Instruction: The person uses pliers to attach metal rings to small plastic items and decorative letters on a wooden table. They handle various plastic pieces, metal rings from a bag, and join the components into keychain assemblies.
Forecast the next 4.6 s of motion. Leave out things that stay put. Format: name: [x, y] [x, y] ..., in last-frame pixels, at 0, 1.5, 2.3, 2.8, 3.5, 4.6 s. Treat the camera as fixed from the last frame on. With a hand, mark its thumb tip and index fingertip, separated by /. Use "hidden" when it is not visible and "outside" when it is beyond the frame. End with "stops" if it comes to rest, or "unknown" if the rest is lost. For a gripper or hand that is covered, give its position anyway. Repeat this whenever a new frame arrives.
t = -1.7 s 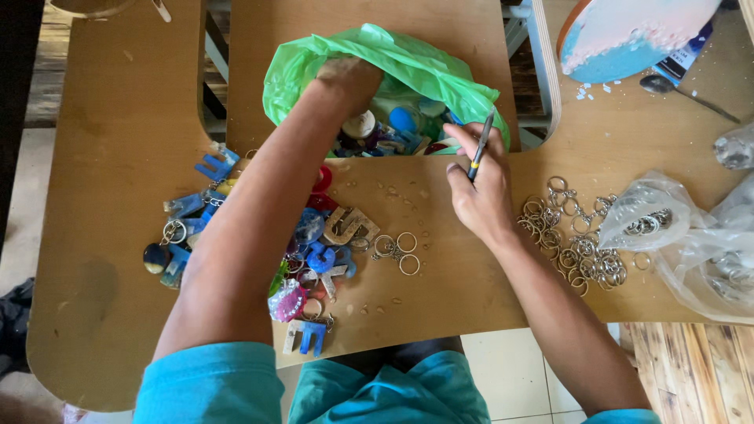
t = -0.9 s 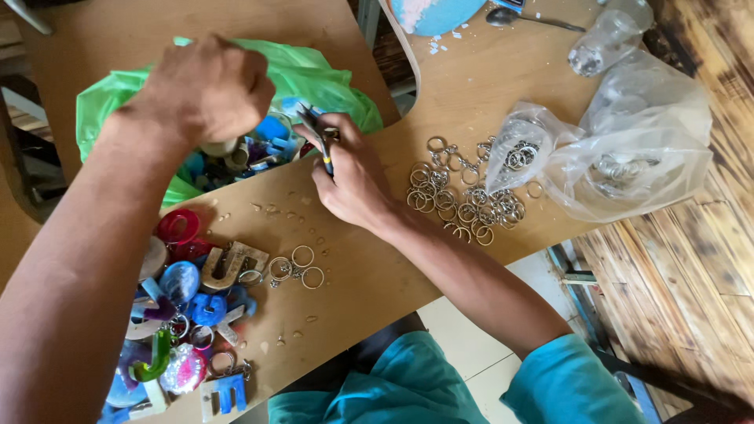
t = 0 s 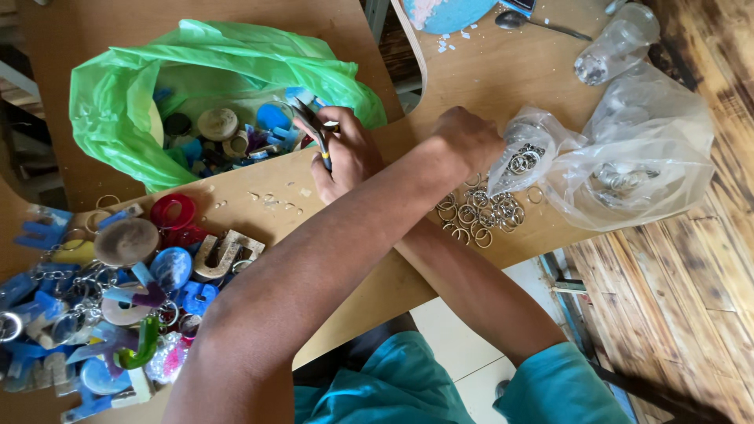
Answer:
needle-nose pliers with black and yellow handles: [317, 132] [317, 154] [326, 159] [318, 175] [302, 198] [295, 210]
dark blue and maroon round pendant: hidden hidden hidden [210, 204] [166, 198] [168, 214]
metal key ring with short chain: hidden [274, 200] [270, 225] [259, 210] [213, 193] [230, 199]
left hand: [470, 148]/[475, 156] [258, 210]/[256, 201] [259, 224]/[262, 213] [252, 219]/[247, 210] [225, 207]/[217, 196] [195, 215]/[195, 225]
right hand: [311, 155]/[314, 147] [298, 213]/[290, 204] [279, 215]/[287, 206] [272, 212]/[275, 208] [302, 218]/[288, 224] [298, 219]/[303, 227]

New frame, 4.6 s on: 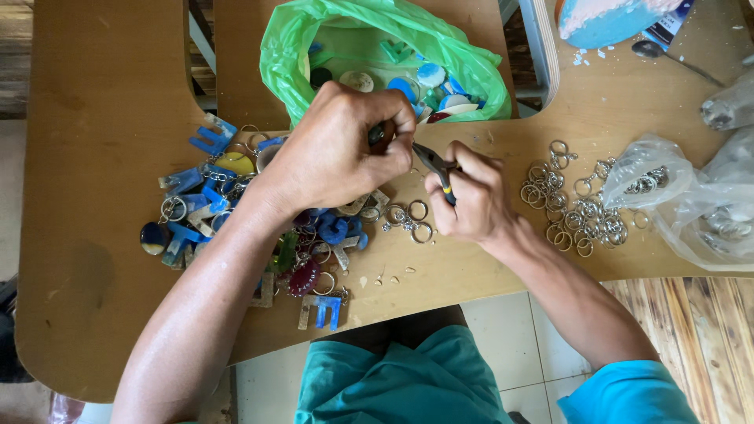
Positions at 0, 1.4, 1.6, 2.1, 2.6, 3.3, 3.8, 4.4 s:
needle-nose pliers with black and yellow handles: [438, 170] [445, 198] [445, 199] [449, 198] [449, 197] [460, 159] [454, 163] [457, 156]
dark blue and maroon round pendant: [377, 135] [404, 165] [409, 167] [411, 164] [411, 161] [427, 135] [409, 126] hidden
metal key ring with short chain: [404, 141] [417, 190] [417, 191] [421, 187] [421, 183] [442, 131] [428, 155] [439, 151]
left hand: [396, 142]/[397, 150] [401, 187]/[457, 143] [416, 191]/[459, 143] [410, 189]/[461, 144] [414, 185]/[461, 144] [415, 158]/[451, 101] [425, 137]/[433, 137] [439, 134]/[444, 132]
right hand: [440, 178]/[439, 188] [435, 201]/[425, 206] [435, 203]/[423, 210] [438, 206]/[430, 216] [438, 206]/[429, 218] [449, 178]/[435, 183] [451, 173]/[442, 177] [453, 176]/[442, 135]

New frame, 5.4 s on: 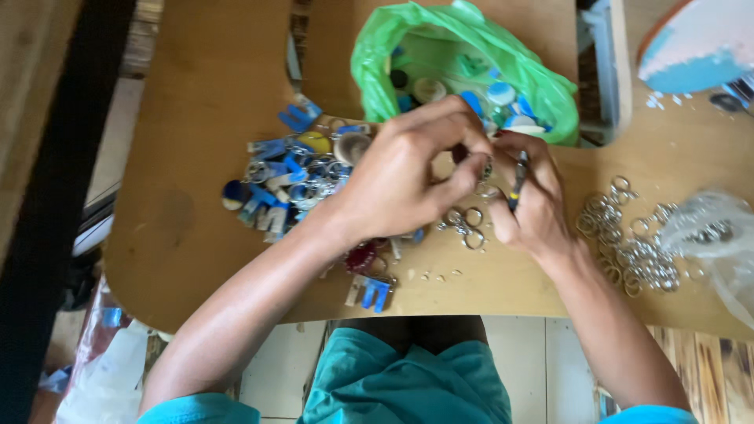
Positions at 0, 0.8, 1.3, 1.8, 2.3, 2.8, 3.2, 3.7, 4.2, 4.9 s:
needle-nose pliers with black and yellow handles: [518, 179] [503, 174] [479, 187] [462, 198] [466, 195] [446, 187] [410, 181] [423, 182] [425, 178] hidden
dark blue and maroon round pendant: [459, 153] hidden hidden hidden hidden hidden [260, 174] stops
left hand: [481, 155]/[485, 160] [269, 155]/[277, 152] [354, 115]/[351, 112] [429, 122]/[438, 89] [485, 63]/[473, 82] [617, 108]/[638, 132] [647, 192]/[656, 191] [643, 217]/[648, 231] [635, 218]/[643, 225] [709, 200]/[737, 217]
right hand: [498, 191]/[485, 146] [481, 183]/[466, 152] [467, 194]/[454, 169] [465, 203]/[463, 187] [468, 201]/[467, 191] [459, 204]/[456, 189] [432, 189]/[441, 187] [438, 175]/[447, 181] [446, 192]/[456, 200] [460, 198]/[465, 198]

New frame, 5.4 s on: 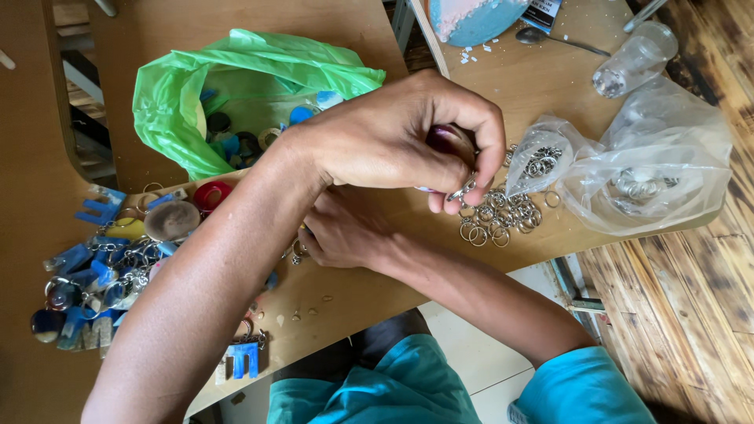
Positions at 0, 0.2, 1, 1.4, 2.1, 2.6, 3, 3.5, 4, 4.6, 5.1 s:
needle-nose pliers with black and yellow handles: hidden hidden [337, 160] [343, 156] [360, 137] [359, 142] [316, 189] [313, 198] [316, 205] [327, 206] [326, 221]
large beige round pendant with purple patch: [449, 141] [422, 151] [250, 190] [254, 186] [250, 194] [265, 199] [217, 186] [222, 192] [219, 195] [220, 203] [231, 203]
metal key ring with short chain: [461, 190] [437, 201] [289, 206] [287, 200] [315, 179] [303, 191] [237, 190] [257, 191] [265, 192] [273, 201] [287, 227]
left hand: [453, 177]/[476, 193] [423, 197]/[447, 202] [277, 213]/[288, 203] [281, 202]/[291, 193] [275, 206]/[288, 194] [295, 202]/[290, 192] [249, 193]/[246, 185] [251, 201]/[247, 190] [246, 196]/[253, 192] [242, 211]/[246, 217] [221, 220]/[245, 188]
right hand: [302, 226]/[304, 215] [302, 211]/[318, 218] [303, 218]/[313, 210] [299, 205]/[304, 198] [323, 187]/[324, 180] [314, 193]/[318, 185] [316, 203]/[299, 204] [318, 207]/[311, 219] [317, 213]/[311, 230] [329, 206]/[349, 215] [309, 225]/[301, 233]

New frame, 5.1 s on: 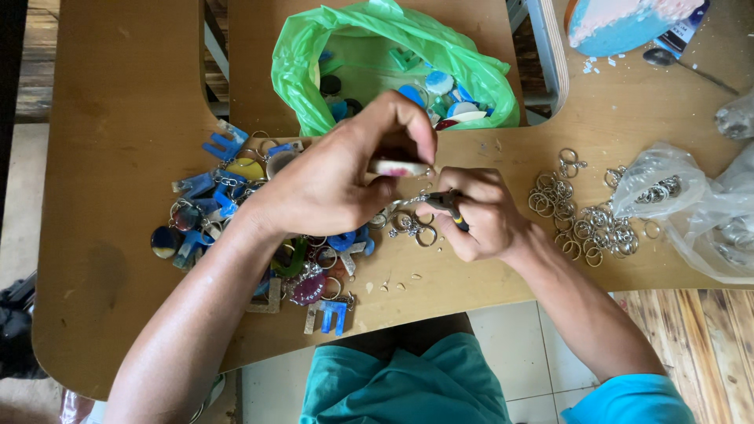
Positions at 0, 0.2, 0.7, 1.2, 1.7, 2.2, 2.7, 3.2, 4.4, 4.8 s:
needle-nose pliers with black and yellow handles: [448, 205] [449, 209] [453, 206] [456, 202] [463, 196] [465, 175] [458, 178] [447, 180] [455, 180] [456, 185]
large beige round pendant with purple patch: [398, 167] [398, 171] [406, 177] [417, 175] [424, 167] [424, 171] [412, 170] [402, 178] [419, 185] [419, 187]
metal key ring with short chain: [406, 203] [424, 206] [424, 194] [432, 185] [443, 154] [439, 157] [436, 159] [420, 175] [438, 170] [436, 171]
left hand: [377, 182]/[424, 155] [371, 185]/[424, 167] [388, 188]/[438, 174] [396, 172]/[449, 163] [434, 162]/[451, 160] [411, 199]/[432, 131] [426, 151]/[427, 149] [406, 174]/[410, 174] [432, 165]/[425, 164] [432, 167]/[425, 166]
right hand: [430, 205]/[419, 211] [434, 210]/[424, 217] [437, 215]/[422, 223] [437, 219]/[422, 228] [448, 229]/[430, 242] [452, 186]/[453, 195] [453, 178]/[451, 185] [441, 176]/[454, 182] [447, 180]/[455, 176] [453, 186]/[468, 199]

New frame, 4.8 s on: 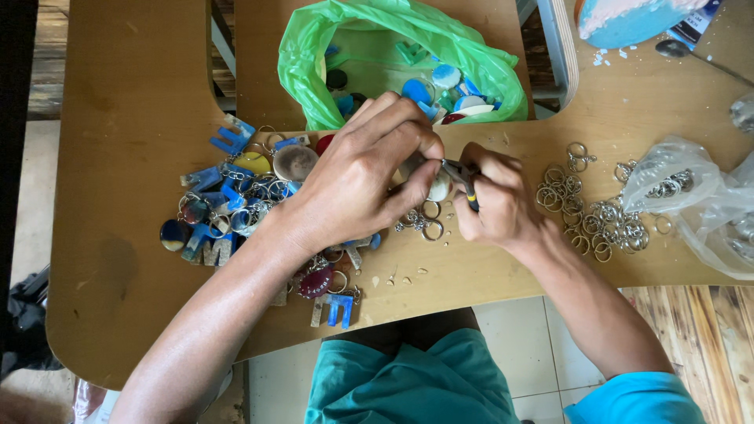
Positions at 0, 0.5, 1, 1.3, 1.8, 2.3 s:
needle-nose pliers with black and yellow handles: [463, 179] [468, 179] [464, 178] [465, 180] [462, 178] [470, 155]
large beige round pendant with purple patch: [426, 179] [442, 190] [431, 184] [428, 181] [414, 199] [241, 241]
metal key ring with short chain: [443, 164] [454, 178] [449, 168] [451, 169] [331, 204] [216, 237]
left hand: [440, 159]/[432, 158] [441, 172]/[438, 175] [444, 153]/[428, 159] [448, 161]/[436, 162] [397, 180]/[402, 180] [214, 241]/[211, 243]
right hand: [460, 180]/[475, 193] [442, 186]/[434, 157] [452, 180]/[437, 152] [452, 180]/[465, 188] [452, 188]/[424, 158] [448, 170]/[428, 148]

